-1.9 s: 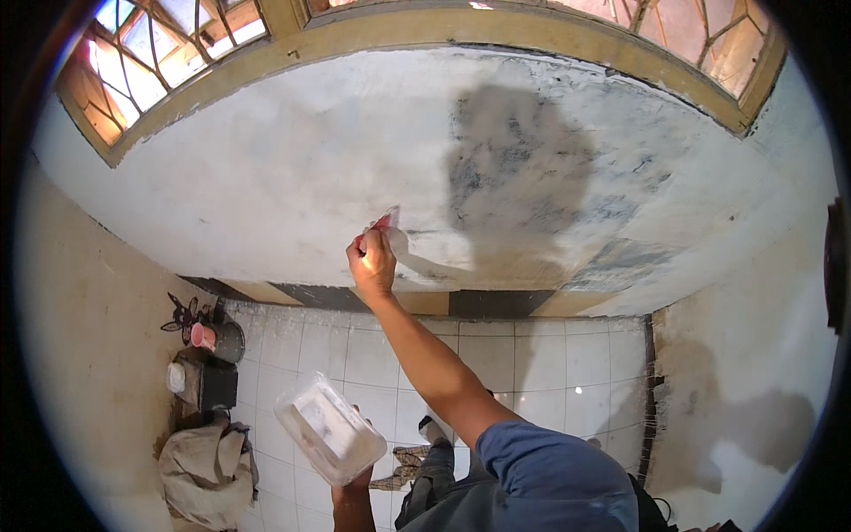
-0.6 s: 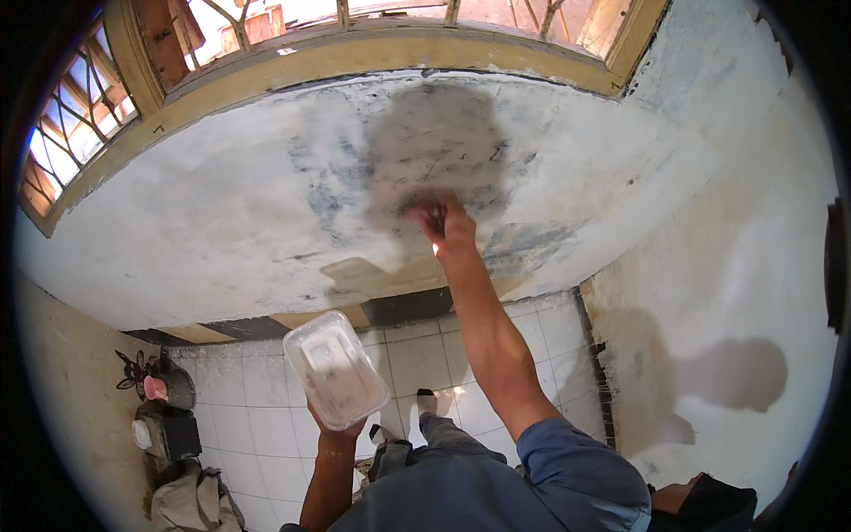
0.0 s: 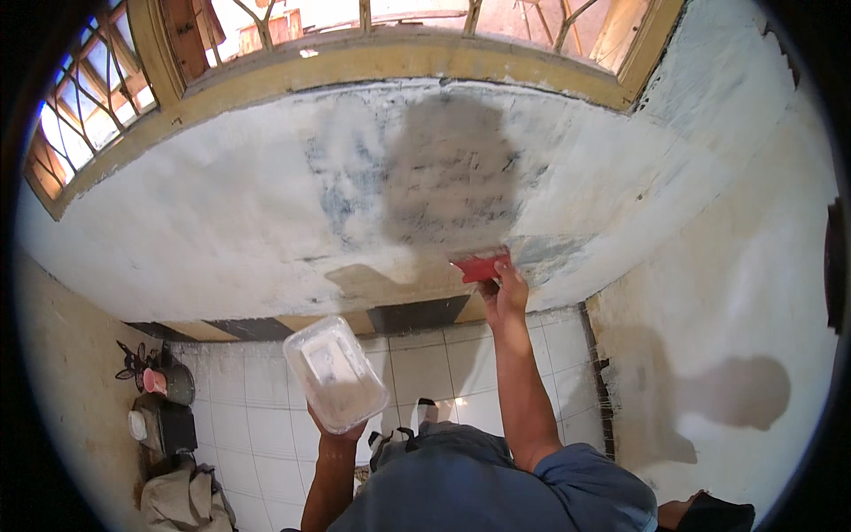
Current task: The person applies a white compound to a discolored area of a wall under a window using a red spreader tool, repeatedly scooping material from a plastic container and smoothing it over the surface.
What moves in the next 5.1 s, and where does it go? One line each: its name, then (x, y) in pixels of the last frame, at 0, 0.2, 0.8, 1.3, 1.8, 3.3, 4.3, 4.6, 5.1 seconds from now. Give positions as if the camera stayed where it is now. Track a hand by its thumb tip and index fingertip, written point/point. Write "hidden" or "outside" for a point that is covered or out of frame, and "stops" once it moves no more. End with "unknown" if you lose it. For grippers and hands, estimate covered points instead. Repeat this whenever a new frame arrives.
red plastic spreader: (481, 266) (524, 244) (313, 215) (549, 207) (288, 242) (355, 212) (437, 96) (433, 258) (458, 89)
clear plastic container of white compound: (335, 374) (326, 375) (308, 381) (318, 391) (279, 421) (267, 408) (262, 404) stops
left hand: (307, 382)/(328, 356) (304, 387)/(318, 361) (287, 394)/(298, 363) (301, 401)/(309, 374) (277, 430)/(283, 405) (243, 412)/(263, 392) (247, 411)/(258, 389) stops
right hand: (502, 261)/(497, 257) (532, 244)/(533, 246) (301, 252)/(309, 250) (539, 218)/(541, 219) (283, 274)/(292, 268) (373, 195)/(380, 198) (467, 111)/(470, 119) (448, 239)/(447, 245) (502, 102)/(496, 112)

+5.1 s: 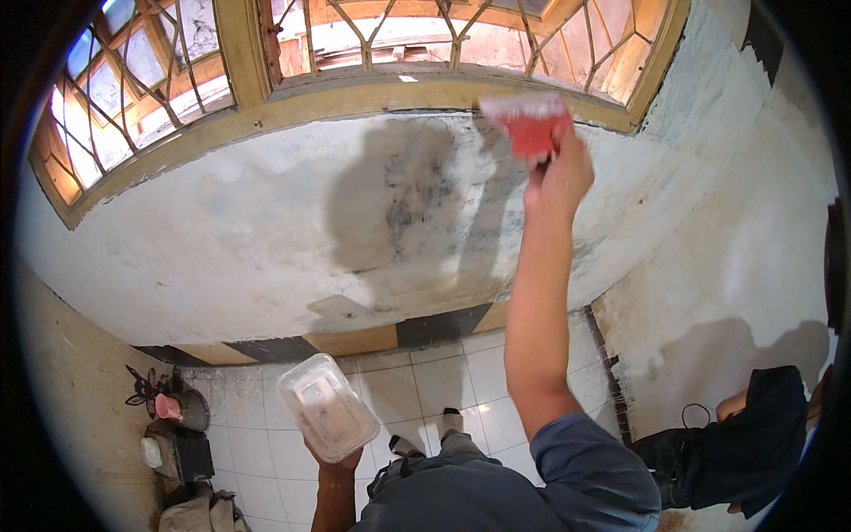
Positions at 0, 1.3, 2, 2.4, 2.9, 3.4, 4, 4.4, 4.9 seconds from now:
red plastic spreader: (528, 122) (467, 143) (512, 262) (565, 163) (532, 251) (512, 252) (556, 196) (582, 167) (569, 248)
clear plastic container of white compound: (328, 407) (317, 414) (357, 388) (391, 374) (413, 386) (418, 378) (428, 367) (428, 374) (429, 378)
left hand: (310, 416)/(324, 393) (301, 424)/(313, 399) (357, 401)/(351, 375) (365, 377)/(387, 357) (388, 387)/(408, 370) (393, 382)/(415, 363) (402, 372)/(425, 350) (401, 378)/(421, 357) (404, 381)/(426, 361)
right hand: (561, 134)/(557, 142) (438, 164)/(444, 163) (521, 268)/(525, 266) (560, 188)/(563, 185) (528, 267)/(532, 264) (506, 263)/(507, 261) (564, 191)/(567, 194) (572, 196)/(574, 195) (560, 259)/(564, 261)

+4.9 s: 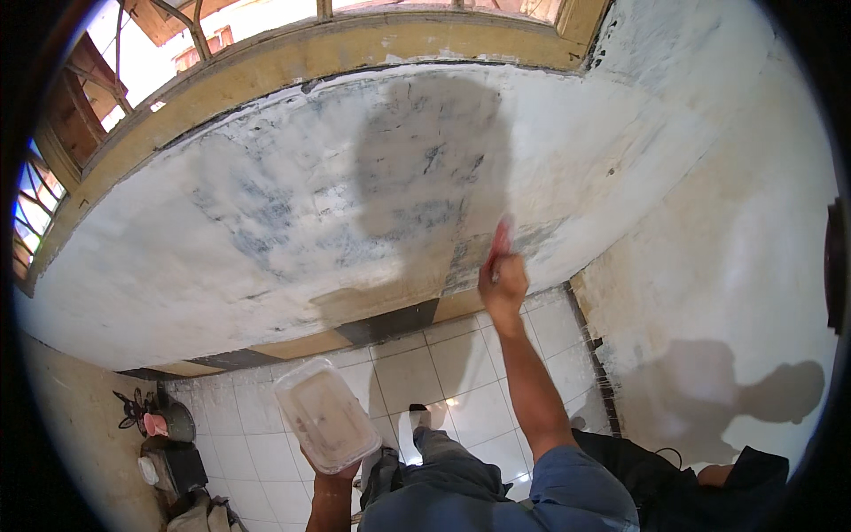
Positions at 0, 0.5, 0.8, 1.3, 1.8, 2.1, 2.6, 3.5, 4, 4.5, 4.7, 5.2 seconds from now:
red plastic spreader: (500, 243) (256, 234) (519, 157) (181, 229) (454, 265) (301, 267) (309, 367) (359, 341) (379, 338) (382, 342) (382, 343) (379, 350)
clear plastic container of white compound: (327, 415) (321, 416) (321, 416) (305, 436) (282, 444) (254, 446) (257, 430) (347, 372) (347, 370) (353, 369) (354, 371) (360, 373)
left hand: (297, 420)/(325, 395) (297, 422)/(317, 395) (293, 427)/(315, 401) (294, 451)/(301, 427) (260, 455)/(276, 431) (232, 455)/(249, 429) (232, 440)/(249, 416) (310, 374)/(342, 344) (304, 371)/(343, 340) (311, 369)/(349, 341) (311, 371)/(351, 340) (317, 372)/(358, 344)
right hand: (489, 260)/(493, 263) (257, 272)/(256, 268) (499, 172)/(507, 182) (174, 268)/(169, 261) (436, 271)/(440, 284) (284, 283)/(285, 282) (313, 376)/(321, 379) (369, 342)/(373, 320) (380, 330)/(390, 306) (385, 334)/(393, 310) stops

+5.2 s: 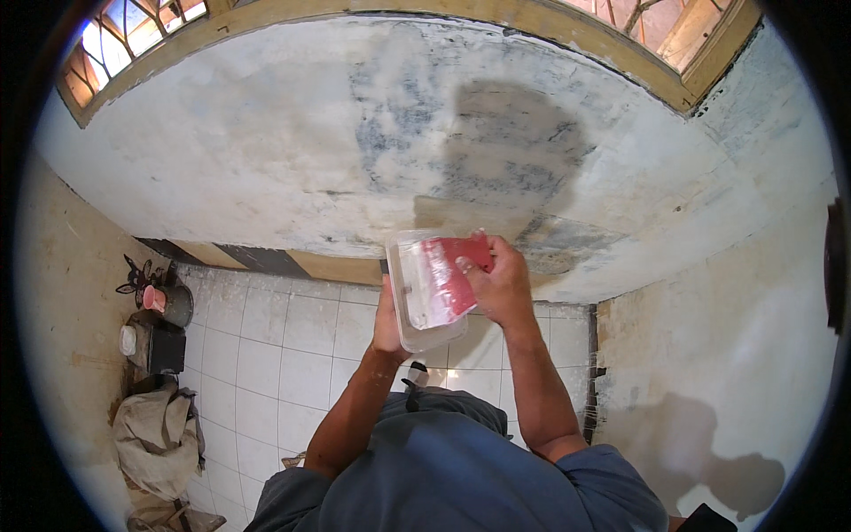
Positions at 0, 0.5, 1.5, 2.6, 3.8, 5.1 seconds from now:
red plastic spreader: (452, 274) (444, 276) (467, 265) (440, 262) (433, 270) (547, 233)
clear plastic container of white compound: (424, 290) (425, 294) (423, 293) (431, 287) (429, 275) (334, 306)
left hand: (385, 274)/(431, 263) (385, 274)/(430, 263) (380, 274)/(425, 266) (390, 266)/(433, 259) (394, 256)/(433, 247) (321, 316)/(327, 288)
right hand: (465, 261)/(475, 245) (463, 260)/(471, 242) (473, 247)/(479, 226) (448, 253)/(457, 224) (441, 259)/(451, 244) (557, 226)/(555, 223)

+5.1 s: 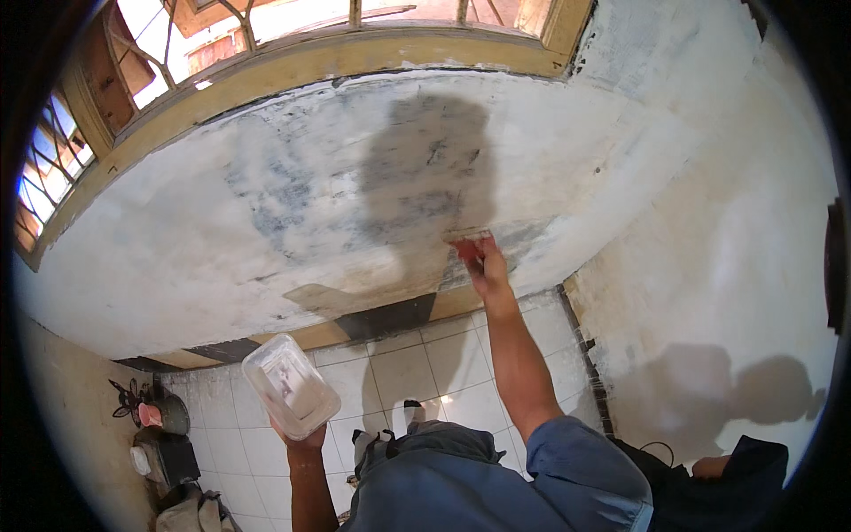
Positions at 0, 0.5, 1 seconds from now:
red plastic spreader: (469, 246) (484, 260) (470, 203)
left hand: (282, 399)/(281, 371) (279, 399)/(289, 373) (322, 401)/(297, 375)
right hand: (477, 236)/(474, 233) (489, 260)/(490, 255) (478, 207)/(475, 199)

